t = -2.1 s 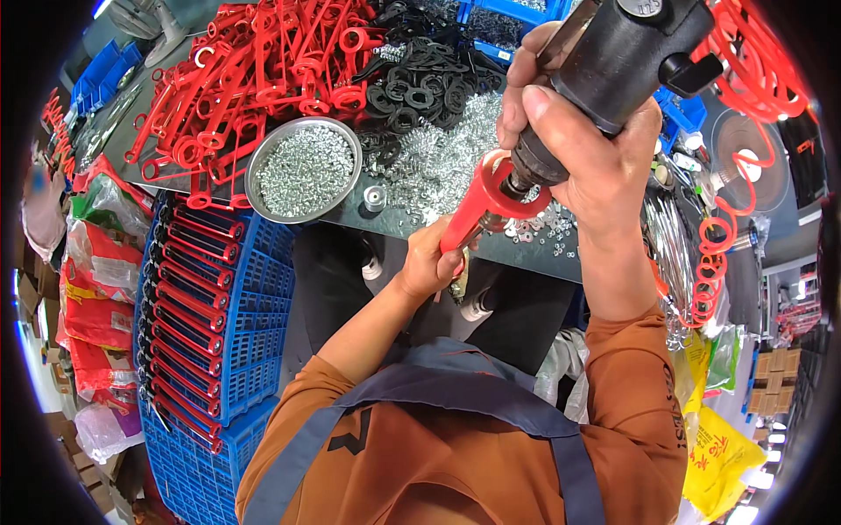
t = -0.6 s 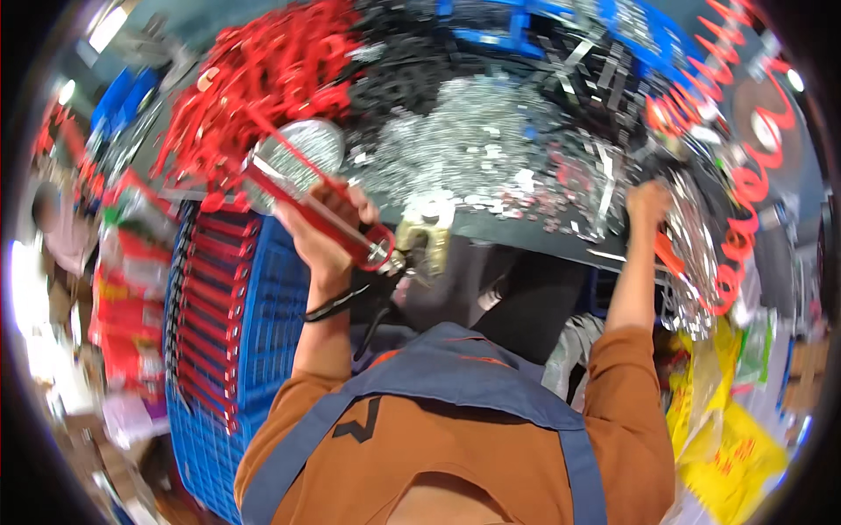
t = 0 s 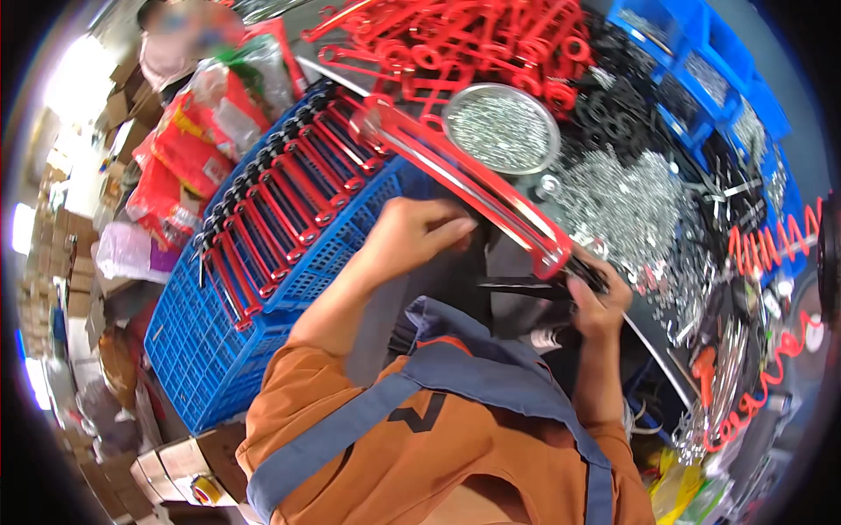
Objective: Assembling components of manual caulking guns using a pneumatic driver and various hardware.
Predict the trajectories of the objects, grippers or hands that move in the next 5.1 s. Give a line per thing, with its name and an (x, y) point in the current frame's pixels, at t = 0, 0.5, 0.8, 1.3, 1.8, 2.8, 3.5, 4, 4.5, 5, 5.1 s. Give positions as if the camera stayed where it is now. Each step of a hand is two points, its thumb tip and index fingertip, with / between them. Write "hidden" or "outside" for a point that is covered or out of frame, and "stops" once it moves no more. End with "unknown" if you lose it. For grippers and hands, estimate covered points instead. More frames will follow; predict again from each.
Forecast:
assembled red caulking gun: (480, 197) (216, 251) (227, 270) hidden hidden (220, 303) stops
black caulking gun handle: hidden hidden hidden hidden hidden (540, 307) (550, 315) (560, 295) (554, 304) (547, 307) (544, 306)
flat black ring plate: hidden hidden hidden hidden hidden hidden (651, 178) (614, 235) (578, 274) (571, 278) (569, 277)
left hand: (456, 224)/(458, 202) (248, 274)/(225, 276) (224, 275)/(211, 285) (243, 211)/(238, 197) (344, 196)/(340, 180) (563, 299)/(594, 274) (572, 307)/(581, 275) (530, 309)/(572, 284) (555, 299)/(565, 259) (555, 297)/(562, 283) (555, 294)/(561, 281)
right hand: (561, 278)/(562, 256) (469, 282)/(475, 224) (480, 290)/(477, 263) (669, 267)/(674, 261) (693, 312)/(695, 314) (563, 321)/(567, 319) (642, 174)/(643, 171) (627, 236)/(626, 228) (588, 278)/(592, 286) (580, 282)/(586, 285) (579, 277)/(584, 280)

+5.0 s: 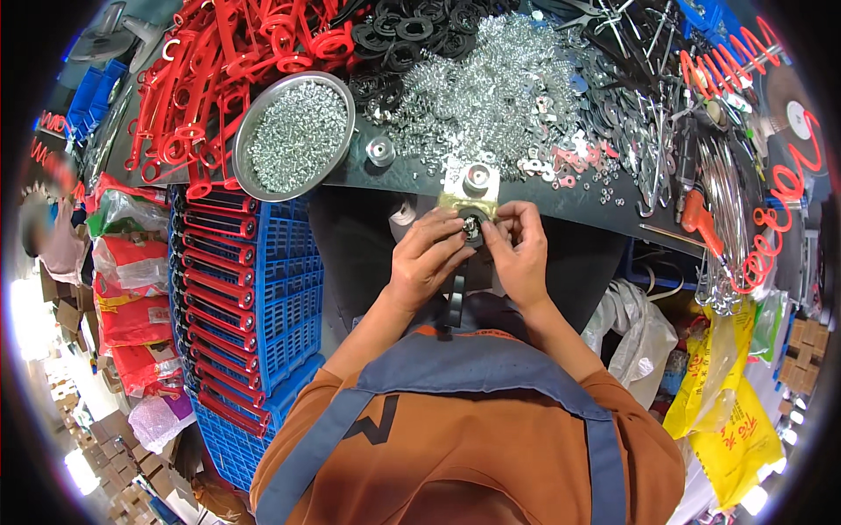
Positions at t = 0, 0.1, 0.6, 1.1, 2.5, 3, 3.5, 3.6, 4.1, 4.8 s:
red caulking gun frame: hidden hidden hidden (171, 137) (446, 152) (460, 138) (476, 147) (473, 149) (453, 141) (453, 131)
round silver retaining plate: hidden hidden hidden hidden hidden (577, 184) (472, 229) (471, 229) (467, 227) (476, 228)
left hand: (468, 253)/(463, 239) (467, 249)/(462, 236) (245, 149)/(233, 138) (161, 115)/(198, 120) (471, 244)/(457, 198) (473, 243)/(452, 195) (480, 250)/(453, 206) (481, 251)/(454, 211) (472, 253)/(458, 220) (312, 85)/(314, 87)
right hand: (486, 222)/(496, 220) (484, 215)/(492, 214) (545, 209)/(550, 201) (547, 201)/(549, 193) (596, 127)/(598, 125) (576, 179)/(572, 177) (476, 226)/(484, 240) (478, 225)/(484, 238) (495, 227)/(503, 233) (707, 217)/(705, 185)

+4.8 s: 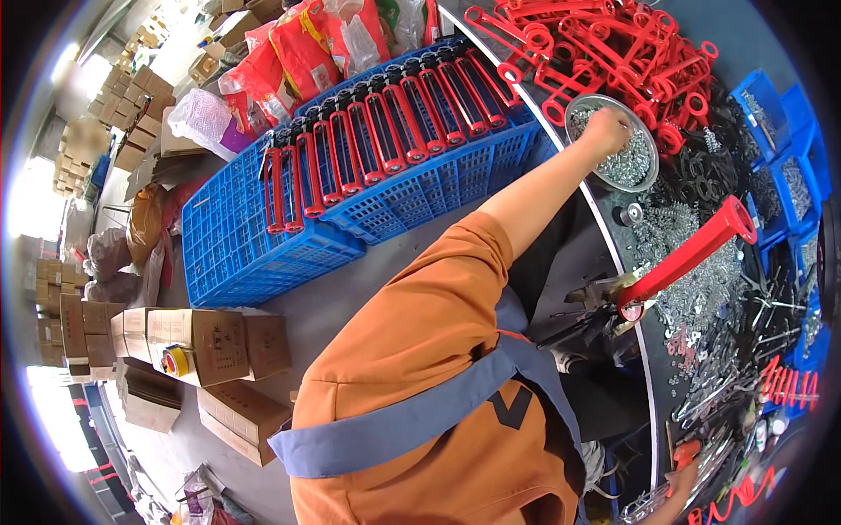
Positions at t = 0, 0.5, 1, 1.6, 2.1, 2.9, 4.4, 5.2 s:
orange pistol-grip pneumatic driver: (685, 455) (716, 480) (676, 370) (666, 390) (684, 360) (699, 336) (671, 382) (664, 421)
red caulking gun frame: (686, 256) (686, 256) (686, 256) (686, 256) (677, 263) (680, 299) (691, 284) (668, 299)
small silver screws: hidden (608, 121) (600, 281) (603, 296) hidden hidden (594, 304) hidden
left hand: (627, 131)/(625, 133) (624, 111)/(627, 111) (596, 266)/(599, 283) (602, 283)/(597, 302) (593, 318)/(615, 314) (596, 315)/(607, 314) (597, 285)/(586, 310) (596, 320)/(625, 295)
right hand: (679, 471)/(699, 452) (692, 478)/(704, 464) (639, 397)/(639, 360) (626, 405)/(637, 373) (652, 383)/(661, 355) (678, 378)/(677, 344) (636, 405)/(637, 373) (633, 434)/(642, 407)

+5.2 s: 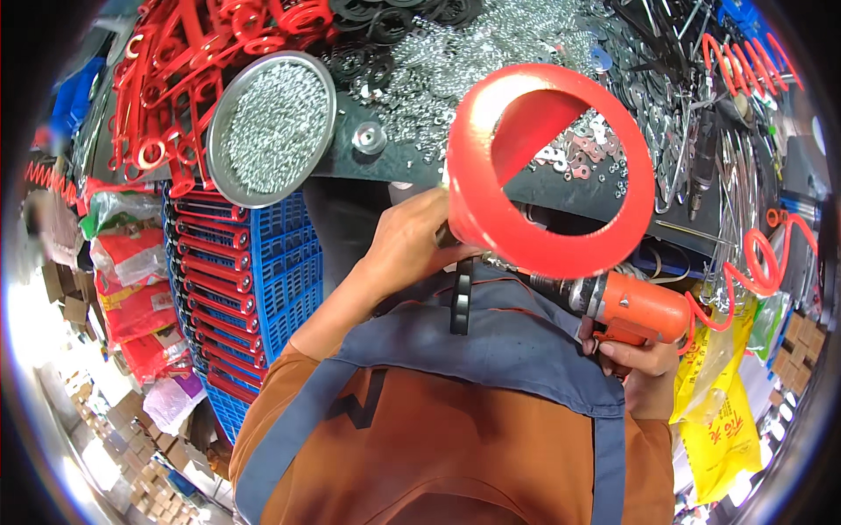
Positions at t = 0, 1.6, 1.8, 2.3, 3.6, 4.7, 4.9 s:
orange pistol-grip pneumatic driver: (637, 310) (530, 198) (522, 224) (627, 260) (544, 261) (542, 233) (498, 224)
black caulking gun handle: (463, 286) (460, 291) (456, 291) (456, 291) (470, 323) (472, 309) (460, 313)
red caulking gun frame: (506, 184) (496, 187) (493, 160) (492, 181) (535, 276) (528, 260) (551, 258)
round silver retaining plate: hidden hidden hidden (483, 228) (490, 234) (478, 229) (452, 229)
left hand: (472, 251)/(471, 198) (484, 243)/(470, 207) (481, 243)/(468, 195) (455, 265)/(452, 249) (480, 282)/(489, 265) (463, 289)/(482, 260) (462, 286)/(477, 264)
right hand: (606, 352)/(598, 305) (563, 287)/(551, 270) (564, 294)/(545, 261) (600, 323)/(585, 268) (535, 249)/(520, 217) (526, 306)/(503, 233) (525, 297)/(500, 243)

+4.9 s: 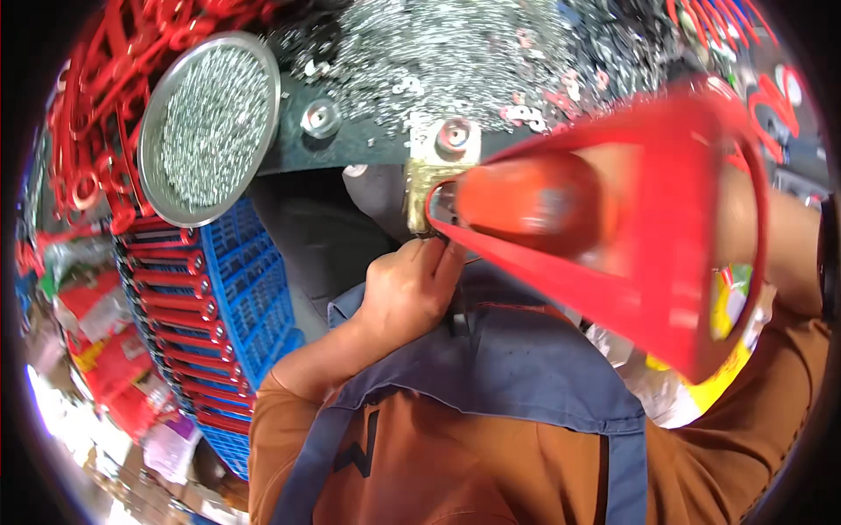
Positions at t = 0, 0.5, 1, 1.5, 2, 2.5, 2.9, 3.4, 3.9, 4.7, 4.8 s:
orange pistol-grip pneumatic driver: (532, 203) (568, 233) (652, 342) (615, 383) (621, 345) (619, 401) (609, 396) (622, 355) (565, 285) (707, 190) (736, 229)
black caulking gun handle: (457, 299) (456, 296) (455, 293) (453, 287) (449, 280) (449, 280) (449, 280) (449, 280) (465, 283) (474, 317) (468, 382)
red caulking gun frame: (605, 243) (506, 245) (637, 263) (548, 203) (545, 241) (545, 241) (545, 241) (545, 241) (574, 208) (605, 280) (635, 424)
round silver retaining plate: (444, 207) (455, 208) (467, 208) (470, 214) (474, 220) (474, 220) (474, 220) (474, 220) (484, 237) (505, 277) (505, 276)
small silver screws: hidden hidden hidden hidden hidden (416, 264) (422, 285) hidden hidden hidden hidden
left hand: (456, 269)/(472, 244) (446, 256)/(453, 248) (445, 256)/(469, 227) (451, 244)/(469, 217) (393, 244)/(408, 220) (391, 246)/(405, 262) (398, 271)/(411, 287) (422, 247)/(425, 244) (488, 225)/(462, 183) (470, 241)/(488, 136) (446, 324)/(510, 197)
right hand: (572, 288)/(535, 226) (594, 269)/(591, 254) (596, 276)/(555, 244) (593, 270)/(584, 236) (604, 337)/(592, 299) (581, 362)/(568, 315) (568, 356)/(556, 315) (589, 339)/(581, 294) (575, 297)/(568, 253) (699, 174)/(703, 159) (626, 198)/(635, 167)

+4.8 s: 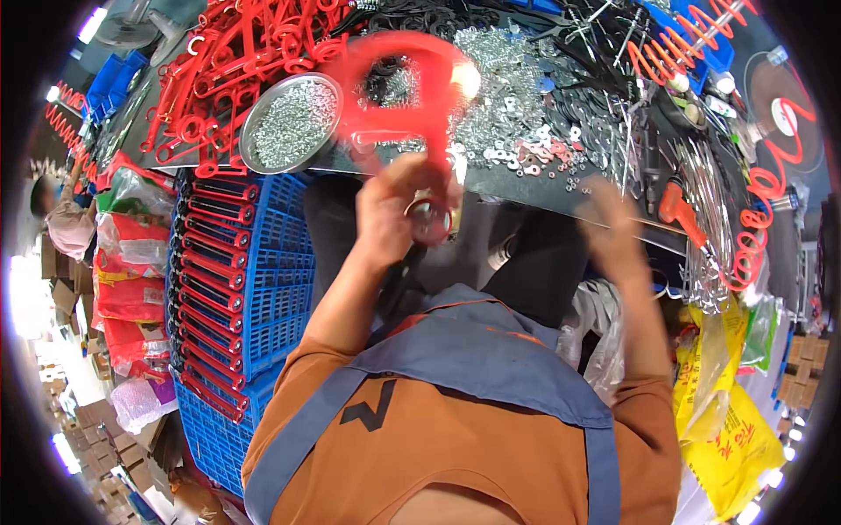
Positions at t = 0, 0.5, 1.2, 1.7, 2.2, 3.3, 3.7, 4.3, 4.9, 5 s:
black pneumatic driver: (652, 160) (652, 160) (652, 160) (652, 160) (693, 153) outside outside (613, 72) (615, 166) (615, 166)
black caulking gun handle: (397, 278) (358, 255) (410, 233) (420, 242) (427, 243) (414, 246) (415, 239) (411, 247) (367, 287) (328, 280)
red caulking gun frame: (418, 138) (207, 150) (415, 114) (432, 119) (424, 124) (434, 115) (439, 121) (425, 103) (208, 226) (168, 268)
round silver retaining plate: (433, 208) (432, 202) (431, 194) (441, 191) (447, 189) hidden hidden hidden hidden hidden
left hand: (377, 194)/(435, 158) (179, 189)/(242, 143) (411, 182)/(447, 148) (371, 169)/(419, 152) (374, 182)/(422, 150) (464, 156)/(462, 155) (472, 166)/(465, 150) (452, 153)/(452, 150) (217, 206)/(245, 169) (200, 244)/(216, 206)
right hand: (587, 220)/(589, 190) (431, 231)/(423, 248) (448, 150)/(442, 119) (506, 128)/(506, 99) (660, 152)/(673, 144) outside outside (601, 99)/(620, 83) (432, 203)/(395, 180) (392, 226)/(367, 195)

